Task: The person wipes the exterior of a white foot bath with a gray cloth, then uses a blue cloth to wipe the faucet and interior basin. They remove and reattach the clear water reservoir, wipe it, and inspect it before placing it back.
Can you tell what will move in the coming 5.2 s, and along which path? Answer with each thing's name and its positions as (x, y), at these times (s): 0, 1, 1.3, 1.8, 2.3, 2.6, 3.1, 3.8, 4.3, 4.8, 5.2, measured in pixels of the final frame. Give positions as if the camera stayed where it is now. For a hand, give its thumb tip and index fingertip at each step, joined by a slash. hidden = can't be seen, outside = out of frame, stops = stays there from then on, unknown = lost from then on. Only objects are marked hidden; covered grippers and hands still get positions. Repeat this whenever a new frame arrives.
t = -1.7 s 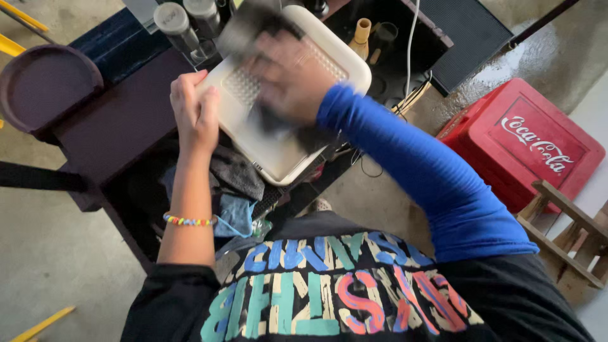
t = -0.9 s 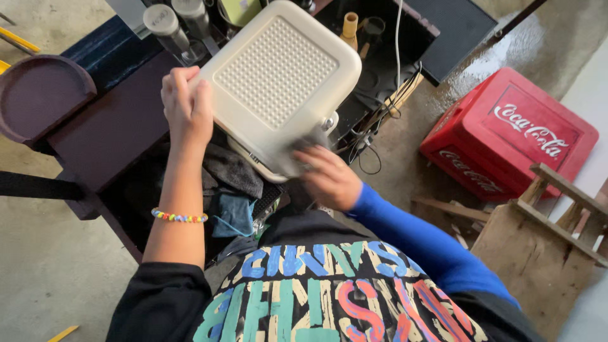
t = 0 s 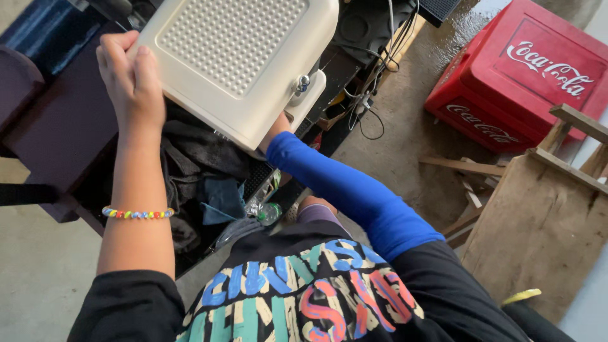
small gray cloth: hidden (305, 119) (292, 137) (279, 147) (285, 174) (248, 198) (107, 193) outside (36, 142) hidden hidden
bundle of dark gray towels: (198, 161) (198, 161) (198, 161) (198, 161) (144, 180) (101, 181) (106, 213) outside outside stops
blue cloth: (223, 200) (223, 200) (223, 200) (223, 200) (223, 200) (223, 200) (223, 200) (223, 200) (218, 212) (210, 175) (195, 180)
left hand: (141, 54)/(137, 42) (151, 55)/(143, 41) (146, 56)/(137, 42) (146, 54)/(132, 36) (211, 171)/(193, 156) (65, 171)/(40, 167) (131, 218)/(116, 185) (2, 173)/outside (179, 225)/(170, 212) (176, 140)/(189, 140) (217, 134)/(215, 117)
right hand: (256, 128)/(253, 116) (286, 152)/(277, 138) (284, 163)/(276, 156) (270, 181)/(253, 161) (280, 163)/(279, 141) (243, 179)/(235, 159) (122, 203)/(98, 165) outside (128, 224)/(110, 184) (264, 171)/(259, 158) (279, 190)/(272, 170)

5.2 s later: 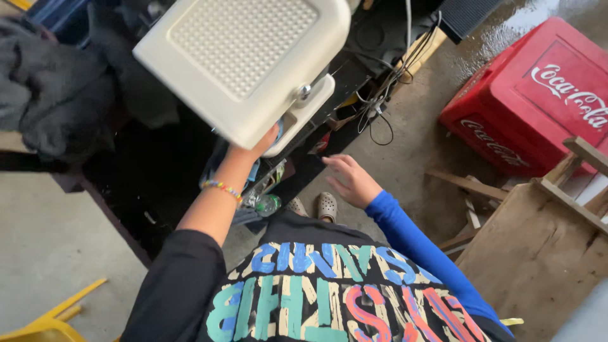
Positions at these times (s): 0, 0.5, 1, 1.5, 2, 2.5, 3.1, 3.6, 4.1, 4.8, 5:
blue cloth: (237, 161) (247, 160) (241, 159) (239, 165) (231, 163) (257, 160) (243, 163) (253, 165) (193, 166) (216, 149) (226, 144)
left hand: (274, 118)/(275, 101) (280, 121)/(275, 121) (285, 120)/(280, 124) (261, 147)/(260, 144) (277, 124)/(277, 127) (247, 109)/(252, 106) (279, 124)/(278, 124) (252, 130)/(258, 114) (199, 87)/(184, 66) (273, 129)/(271, 128) (283, 143)/(284, 141)
right hand: (329, 181)/(325, 161) (346, 187)/(343, 162) (342, 191)/(339, 163) (342, 190)/(338, 161) (340, 193)/(340, 163) (340, 193)/(343, 162) (338, 193)/(340, 160) (338, 193)/(338, 159) (332, 202)/(333, 171) (328, 210)/(335, 179) (330, 210)/(336, 178)

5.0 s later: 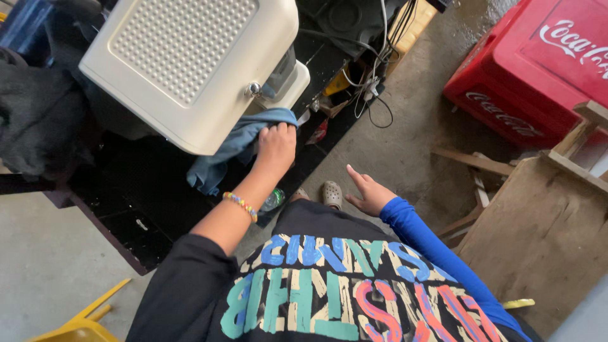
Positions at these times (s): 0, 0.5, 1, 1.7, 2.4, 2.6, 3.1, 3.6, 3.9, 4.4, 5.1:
blue cloth: (236, 144) (337, 169) (318, 131) (269, 150) (276, 165) (277, 166) (278, 170) (279, 170) (280, 173) (282, 179) (288, 185)
clear water reservoir: (282, 74) (282, 74) (282, 74) (282, 74) (314, 46) (317, 46) (338, 47) (350, 48) (352, 47) (339, 58) (332, 76)
left hand: (290, 136)/(290, 134) (330, 156)/(342, 161) (199, 139)/(196, 137) (280, 189)/(259, 167) (266, 179)/(268, 171) (268, 182)/(270, 175) (274, 183)/(276, 174) (277, 184)/(279, 173) (278, 186)/(281, 176) (277, 189)/(278, 179) (271, 185)/(268, 175)
right hand: (346, 198)/(349, 165) (338, 170)/(333, 151) (325, 136)/(328, 126) (281, 153)/(276, 148) (279, 94)/(312, 28) (285, 92)/(314, 32) (312, 117)/(343, 67) (321, 134)/(360, 77) (320, 136)/(358, 83) (326, 143)/(360, 89) (334, 151)/(364, 96)

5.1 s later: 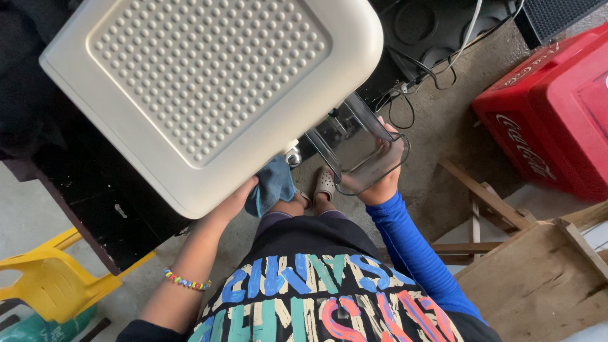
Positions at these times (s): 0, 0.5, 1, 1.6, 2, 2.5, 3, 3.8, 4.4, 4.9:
blue cloth: (273, 186) (272, 186) (272, 184) (270, 176) (271, 175) (270, 173) (264, 168) (249, 150) (240, 153) (211, 214)
clear water reservoir: (356, 144) (357, 147) (357, 145) (352, 135) (356, 136) (360, 138) (362, 138) (382, 149) (357, 185) (206, 162)
left hand: (255, 182)/(255, 170) (259, 174)/(255, 153) (257, 168)/(252, 150) (257, 166)/(252, 141) (260, 164)/(251, 137) (261, 163)/(250, 133) (256, 159)/(247, 132) (241, 141)/(228, 120) (224, 153)/(217, 143) (203, 214)/(199, 198)
right hand: (331, 172)/(383, 126) (335, 173)/(384, 127) (340, 175)/(394, 130) (334, 166)/(389, 124) (338, 172)/(400, 131) (343, 180)/(405, 139) (346, 180)/(409, 141) (350, 182)/(411, 154) (337, 210)/(397, 178) (234, 197)/(275, 141)

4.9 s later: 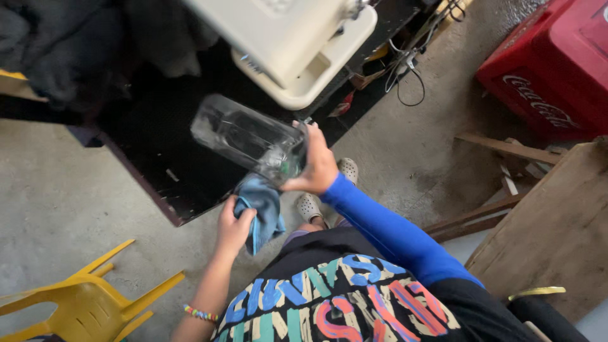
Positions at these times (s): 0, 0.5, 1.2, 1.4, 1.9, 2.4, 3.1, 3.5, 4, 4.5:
blue cloth: (259, 211) (254, 217) (318, 152) (359, 104) (358, 122) (363, 34) (299, 36) (308, 39) (338, 31) (316, 29)
clear water reservoir: (252, 141) (198, 112) (183, 137) stops
clear tube with black tip: (357, 45) (357, 45) (357, 45) (357, 45) (308, 20) (315, 34) (312, 19) (311, 27) (302, 33) (300, 45)
left hand: (253, 211)/(247, 199) (249, 223)/(243, 217) (296, 140)/(293, 122) (309, 123)/(304, 102) (312, 59)/(283, 38) (273, 86)/(282, 67) (256, 84)/(271, 69) (265, 91)/(281, 72) (268, 83)/(283, 65) (272, 87)/(287, 68)
right hand: (279, 183)/(306, 123) (228, 152)/(251, 99) (339, 144)/(336, 148) (389, 101)/(377, 107) (379, 113)/(373, 119) (329, 68)/(335, 56) (236, 39)/(229, 33) (239, 33)/(228, 19) (303, 63)/(288, 48) outside

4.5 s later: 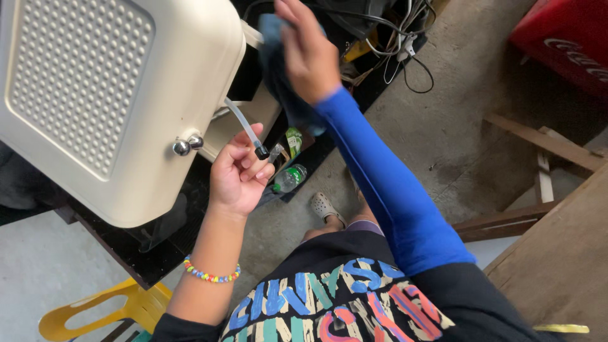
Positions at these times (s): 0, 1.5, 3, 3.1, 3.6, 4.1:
blue cloth: (283, 71) (240, 71) (234, 183) (228, 178) (223, 166) (251, 155)
clear tube with black tip: (247, 126) hidden (260, 88) stops
left hand: (243, 149)/(255, 128) (266, 164)/(262, 135) (123, 179)/(98, 119) (116, 181)/(96, 119) (100, 192)/(82, 118) (114, 191)/(93, 121)
right hand: (292, 36)/(291, 7) (253, 82)/(252, 52) (221, 190)/(197, 189) (229, 181)/(204, 180) (233, 170)/(200, 164) (253, 156)/(245, 131)

